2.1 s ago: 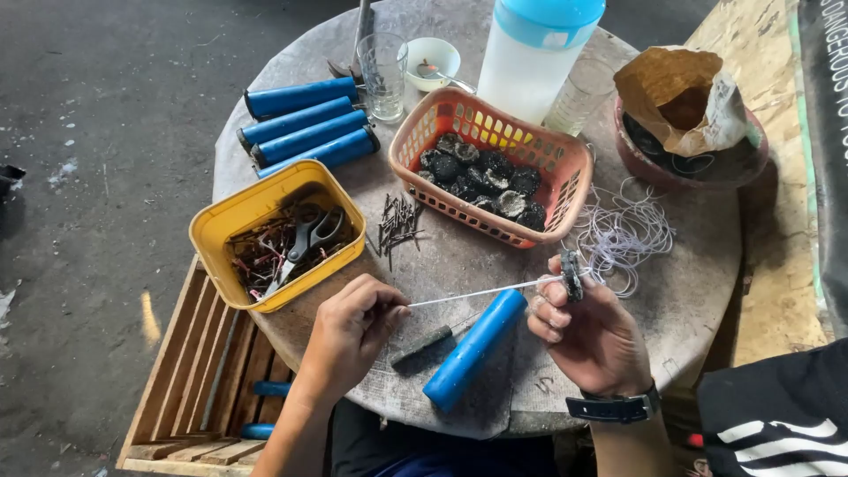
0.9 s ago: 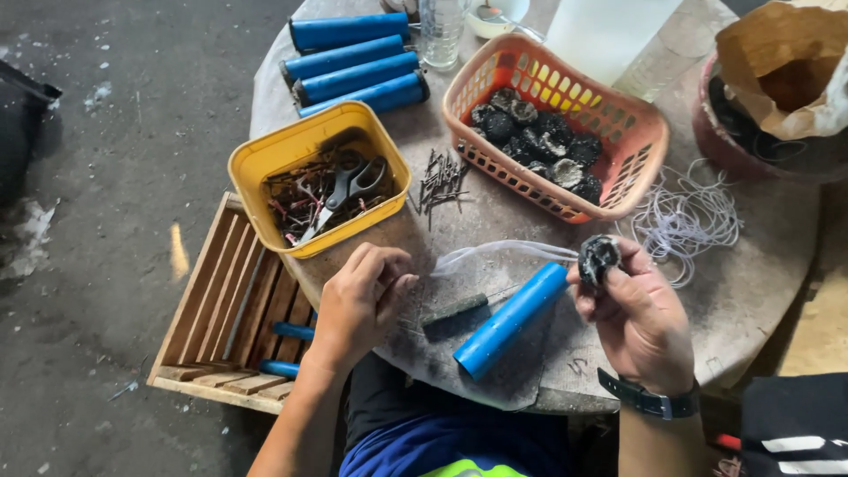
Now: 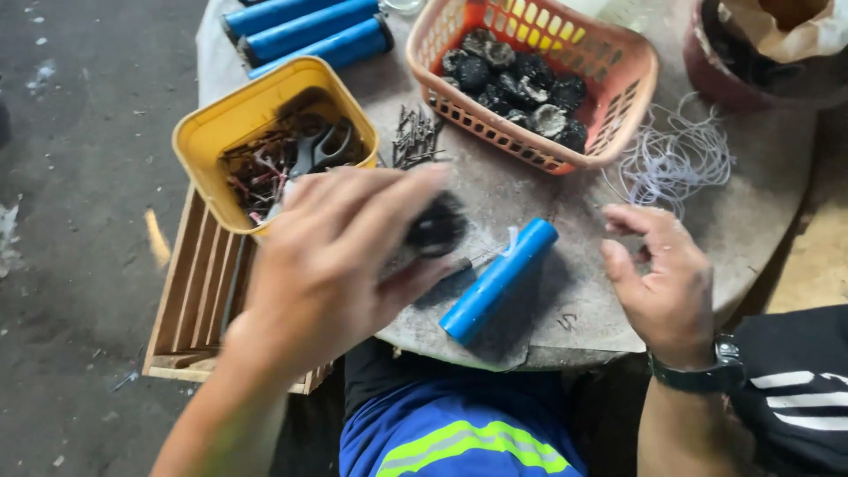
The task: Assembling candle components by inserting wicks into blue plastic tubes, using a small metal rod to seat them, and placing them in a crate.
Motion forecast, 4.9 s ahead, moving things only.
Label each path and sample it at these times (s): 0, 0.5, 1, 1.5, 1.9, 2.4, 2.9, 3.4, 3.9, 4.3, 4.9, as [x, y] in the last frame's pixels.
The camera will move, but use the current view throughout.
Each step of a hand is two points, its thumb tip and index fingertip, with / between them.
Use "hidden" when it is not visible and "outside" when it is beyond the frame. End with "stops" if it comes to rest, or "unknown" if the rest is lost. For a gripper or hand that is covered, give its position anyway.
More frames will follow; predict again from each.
blue plastic tube: [498, 281] [499, 276] [603, 226] [577, 229] [510, 282] [570, 284] [593, 282] [589, 292] [587, 286] [586, 286] [594, 287]
black round cap with white wick: [432, 225] [388, 257] [358, 245] [448, 250] [500, 154] [594, 198] [621, 222] [604, 239] [589, 240] [576, 248] [562, 260]
left hand: [447, 249]/[431, 176] [415, 303]/[369, 175] [385, 288]/[344, 161] [468, 297]/[458, 169] [524, 210]/[501, 68] [600, 245]/[610, 126] [635, 264]/[649, 158] [617, 281]/[626, 168] [604, 287]/[606, 169] [592, 295]/[592, 178] [578, 303]/[582, 195]
right hand: [611, 244]/[607, 213] [534, 290]/[498, 250] [598, 238]/[624, 200] [583, 237]/[605, 200] [515, 306]/[519, 254] [543, 304]/[571, 243] [581, 304]/[611, 271] [622, 311]/[591, 288] [611, 308]/[607, 292] [602, 309]/[597, 284] [597, 307]/[607, 282]

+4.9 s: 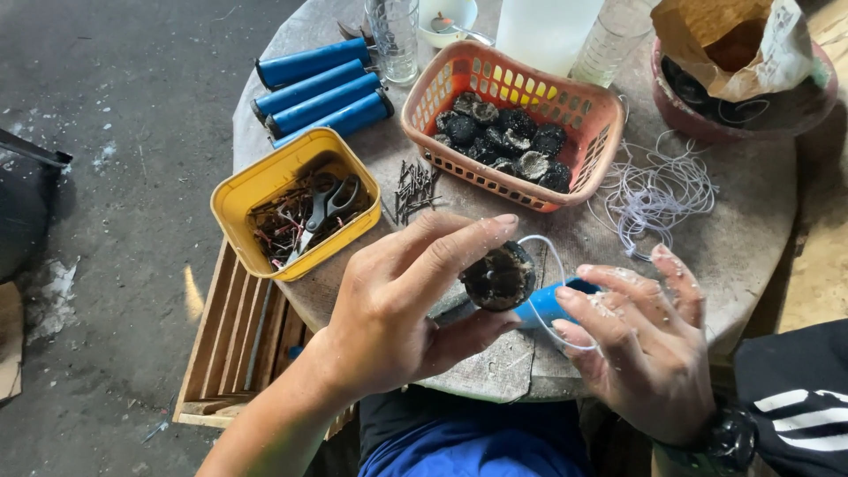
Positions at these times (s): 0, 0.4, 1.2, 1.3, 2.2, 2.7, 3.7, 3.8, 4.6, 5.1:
blue plastic tube: [551, 303] [546, 306] [533, 312] [531, 315] [539, 313] [544, 316] [530, 333] [535, 334] [543, 340] [571, 337]
black round cap with white wick: [498, 276] [476, 284] [463, 300] [461, 300] [453, 309] [455, 313] [460, 310] [466, 319] [510, 301] [531, 335]
left hand: [516, 310]/[505, 225] [493, 326]/[488, 240] [478, 347]/[473, 252] [477, 349]/[468, 252] [471, 360]/[460, 255] [475, 363]/[463, 263] [478, 354]/[472, 258] [477, 365]/[481, 271] [525, 341]/[528, 255] [541, 369]/[553, 288]
right hand: [563, 323]/[566, 299] [545, 333]/[567, 272] [557, 322]/[572, 276] [552, 330]/[564, 282] [560, 315]/[564, 310] [559, 319]/[577, 309] [551, 365]/[560, 301] [564, 368]/[564, 299] [584, 368]/[561, 352] [550, 381]/[553, 348]

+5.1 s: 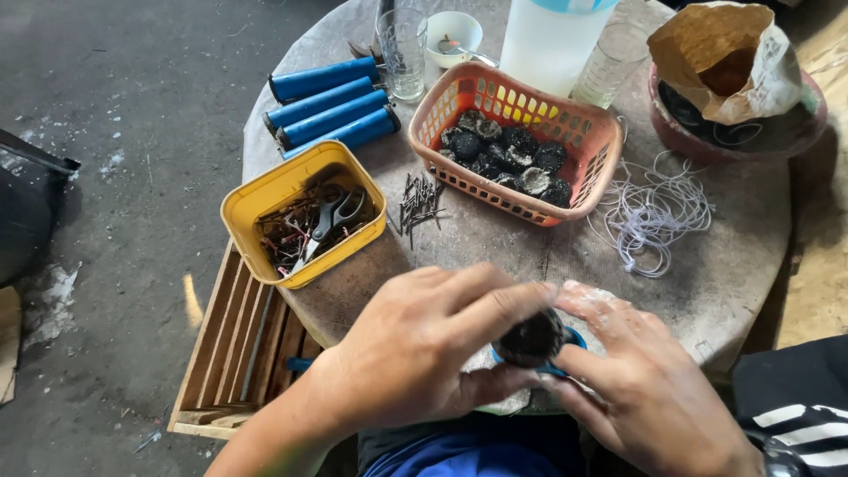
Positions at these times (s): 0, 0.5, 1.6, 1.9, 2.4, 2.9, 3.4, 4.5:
blue plastic tube: [567, 344] hidden [565, 332] [561, 334] [552, 338] [552, 334] [510, 339] [621, 295]
black round cap with white wick: [529, 337] [538, 356] [536, 361] [533, 356] [518, 340] [521, 328] [526, 327] [614, 228]
left hand: [538, 370]/[550, 292] [545, 395]/[562, 313] [543, 403]/[555, 325] [545, 393]/[551, 317] [524, 373]/[528, 297] [525, 357]/[523, 280] [536, 361]/[529, 285] [514, 385]/[508, 333]
right hand: [547, 387]/[550, 355] [554, 377]/[559, 329] [545, 380]/[552, 338] [532, 377]/[536, 317] [530, 369]/[541, 326] [525, 365]/[564, 308] [511, 364]/[556, 306] [646, 261]/[587, 239]

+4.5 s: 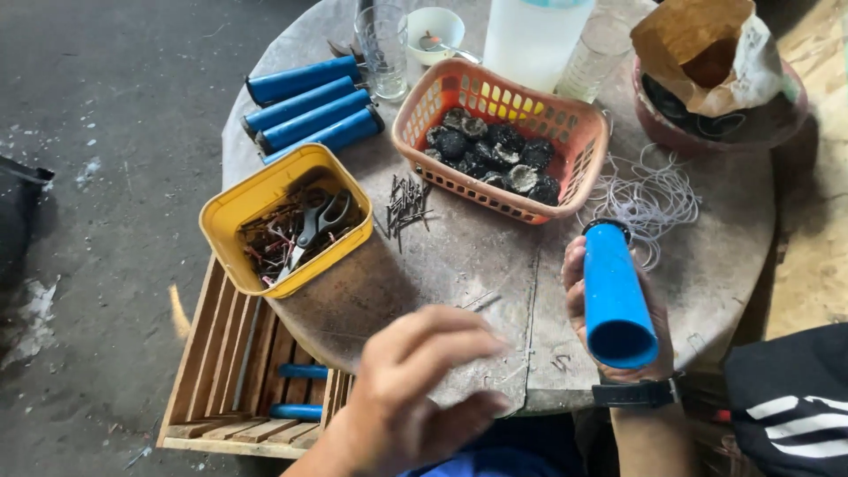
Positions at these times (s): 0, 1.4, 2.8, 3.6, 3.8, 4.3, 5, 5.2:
blue plastic tube: [615, 294] [624, 333] [563, 308] [538, 330] [533, 340] [550, 340] [564, 333] [553, 313]
black round cap with white wick: [606, 227] [777, 319] [629, 293] [506, 305] [489, 311] [522, 358] [529, 271] [526, 261]
left hand: [510, 400]/[502, 344] [512, 434]/[575, 359] [503, 349]/[484, 277] [531, 369]/[524, 264] [518, 388]/[511, 256] [558, 417]/[540, 305] [563, 328]/[543, 231] [566, 311]/[546, 219]
right hand: [639, 259]/[579, 237] [718, 349]/[780, 308] [596, 331]/[634, 293] [526, 357]/[554, 302] [523, 368]/[551, 315] [546, 392]/[542, 371] [545, 356]/[552, 312] [567, 340]/[570, 320]

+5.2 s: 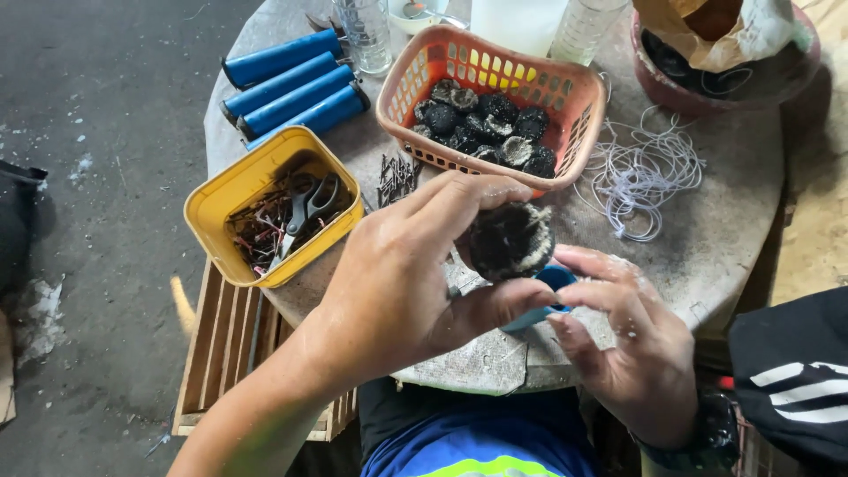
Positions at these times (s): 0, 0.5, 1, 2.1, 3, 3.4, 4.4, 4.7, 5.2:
blue plastic tube: [545, 291] [520, 303] [529, 298] [520, 296] [510, 317] [516, 312] [517, 309] [516, 308] [589, 260]
black round cap with white wick: [506, 240] [568, 265] [583, 265] [544, 264] [541, 296] [541, 294] [546, 292] [547, 291] [704, 218]
left hand: [550, 292]/[528, 193] [605, 332]/[581, 219] [618, 327]/[590, 219] [584, 305]/[549, 222] [566, 350]/[546, 261] [535, 335]/[546, 261] [567, 341]/[556, 264] [565, 339]/[558, 262] [544, 332]/[520, 253]
right hand: [559, 319]/[563, 298] [568, 315]/[570, 280] [578, 304]/[568, 274] [577, 327]/[576, 314] [557, 353]/[568, 324] [538, 344]/[551, 249] [546, 336]/[586, 273] [545, 335]/[587, 275] [646, 257]/[692, 214]

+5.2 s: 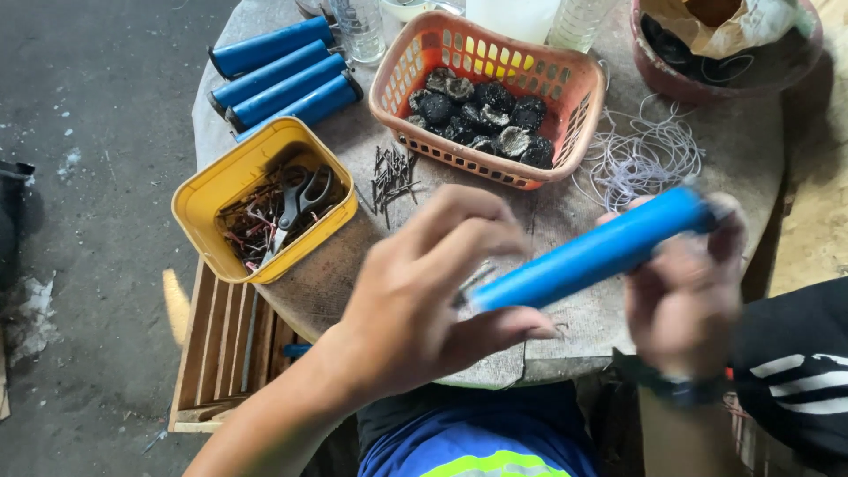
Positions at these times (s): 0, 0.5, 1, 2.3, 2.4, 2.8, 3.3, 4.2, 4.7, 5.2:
blue plastic tube: [590, 254] [673, 265] [650, 267] [658, 261] [645, 268] [625, 257] [620, 269] [539, 325] [539, 346] [533, 332]
black round cap with white wick: [708, 211] [644, 190] [765, 203] [698, 198] [697, 201] [699, 213] [666, 213] hidden hidden hidden
left hand: [548, 333]/[522, 249] [565, 387]/[582, 318] [564, 399]/[520, 351] [565, 357]/[608, 315] [550, 336]/[593, 310] [526, 318]/[555, 287] [548, 324]/[582, 310] [534, 296]/[541, 292] [562, 306]/[528, 298] [529, 298]/[521, 278]
right hand: [648, 251]/[695, 206] [683, 232]/[617, 200] [747, 251]/[749, 204] [714, 222]/[679, 204] [705, 226]/[670, 209] [697, 229]/[650, 213] [675, 233]/[638, 218] [592, 273]/[591, 250] [550, 328]/[547, 311] [560, 304]/[562, 299]

